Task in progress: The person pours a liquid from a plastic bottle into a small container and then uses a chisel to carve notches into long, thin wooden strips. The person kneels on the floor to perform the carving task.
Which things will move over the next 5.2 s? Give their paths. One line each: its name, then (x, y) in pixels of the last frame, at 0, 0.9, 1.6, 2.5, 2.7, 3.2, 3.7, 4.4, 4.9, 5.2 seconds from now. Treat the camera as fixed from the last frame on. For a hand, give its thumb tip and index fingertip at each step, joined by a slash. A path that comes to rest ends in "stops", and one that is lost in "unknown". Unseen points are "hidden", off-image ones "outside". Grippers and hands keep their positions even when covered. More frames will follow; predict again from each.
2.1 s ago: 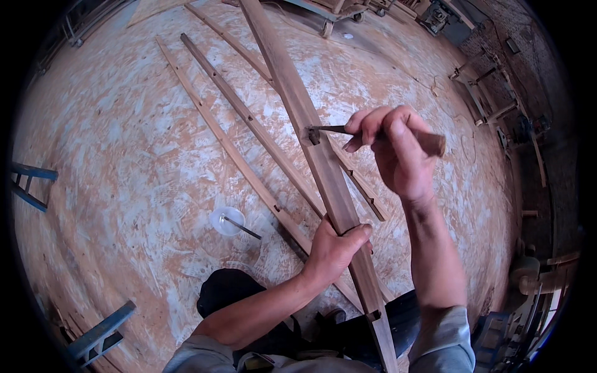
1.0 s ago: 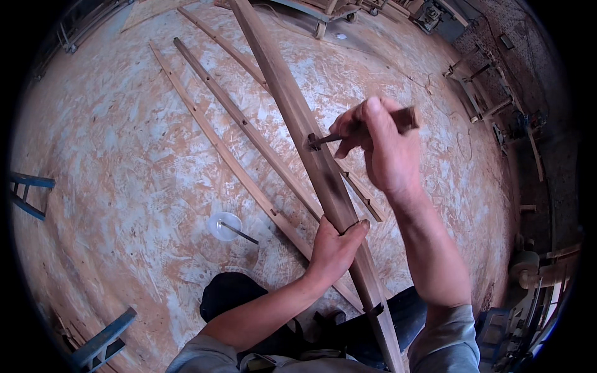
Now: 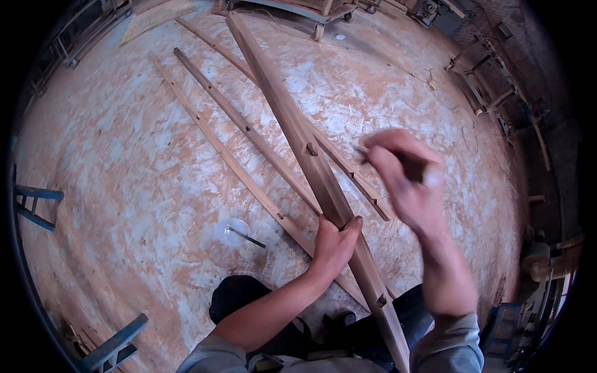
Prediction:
wooden-handled chisel: (406, 165) hidden hidden (362, 199) (389, 220) (414, 245) (484, 278) (429, 311) (427, 308) (453, 295)
long notched wooden strip: (322, 177) (304, 177) (317, 143) (363, 221) stops
long notched wooden strip: (315, 132) (315, 132) (315, 132) (315, 132) (406, 163) (359, 165) (341, 215) (345, 218) stops
left hand: (359, 221)/(347, 212) (321, 187)/(311, 188) (352, 193)/(347, 183) (304, 243)/(295, 226) (314, 243)/(307, 227) (326, 182)/(321, 184) (331, 180)/(337, 188) (333, 184)/(337, 190) stops
right hand: (366, 155)/(374, 157) (421, 359)/(418, 355) (401, 244)/(413, 241) (351, 197)/(354, 195) (376, 213)/(381, 211) (402, 249)/(400, 244) (483, 274)/(476, 272) (420, 331)/(427, 320) (422, 319)/(426, 314) (446, 305)/(445, 298)

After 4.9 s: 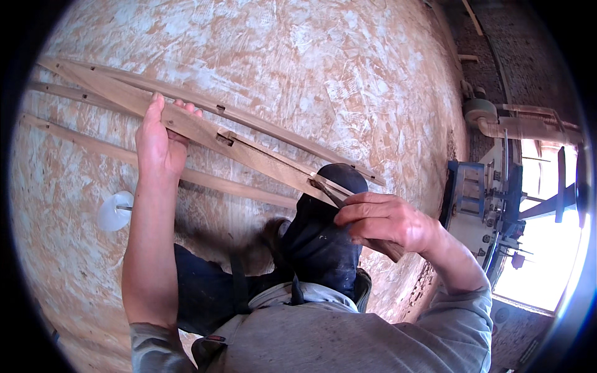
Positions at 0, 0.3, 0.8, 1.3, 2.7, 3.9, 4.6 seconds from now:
wooden-handled chisel: (359, 222) (394, 201) (293, 190) (294, 193) (427, 230) (240, 161) (256, 159)
long notched wooden strip: (196, 129) (196, 130) (158, 108) (149, 109) (94, 117) (167, 152) (178, 148)
left hand: (159, 96)/(171, 100) (159, 100)/(174, 103) (162, 104)/(178, 103) (163, 105)/(178, 106) (136, 88)/(161, 83) (245, 165)/(245, 147) (252, 178)/(250, 155)
right hand: (356, 239)/(359, 234) (387, 222)/(381, 208) (278, 213)/(277, 195) (282, 209)/(283, 200) (409, 242)/(418, 222) (214, 167)/(214, 166) (242, 174)/(238, 170)

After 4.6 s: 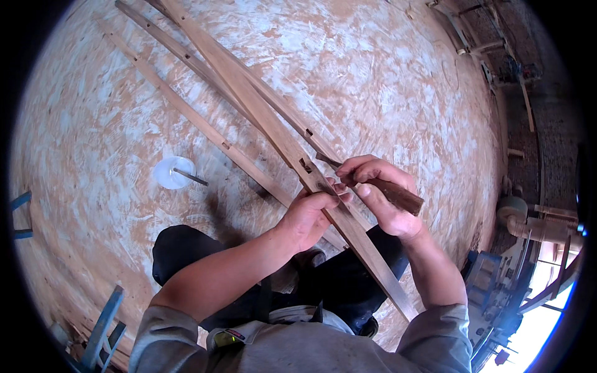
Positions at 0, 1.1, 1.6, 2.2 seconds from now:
wooden-handled chisel: (371, 183) (349, 191) (364, 166) (357, 147)
left hand: (337, 199)/(341, 181) (348, 189)/(347, 174) (351, 193)/(347, 173) (346, 196)/(346, 184)
right hand: (357, 189)/(353, 186) (321, 188)/(330, 183) (356, 178)/(355, 174) (356, 151)/(356, 150)

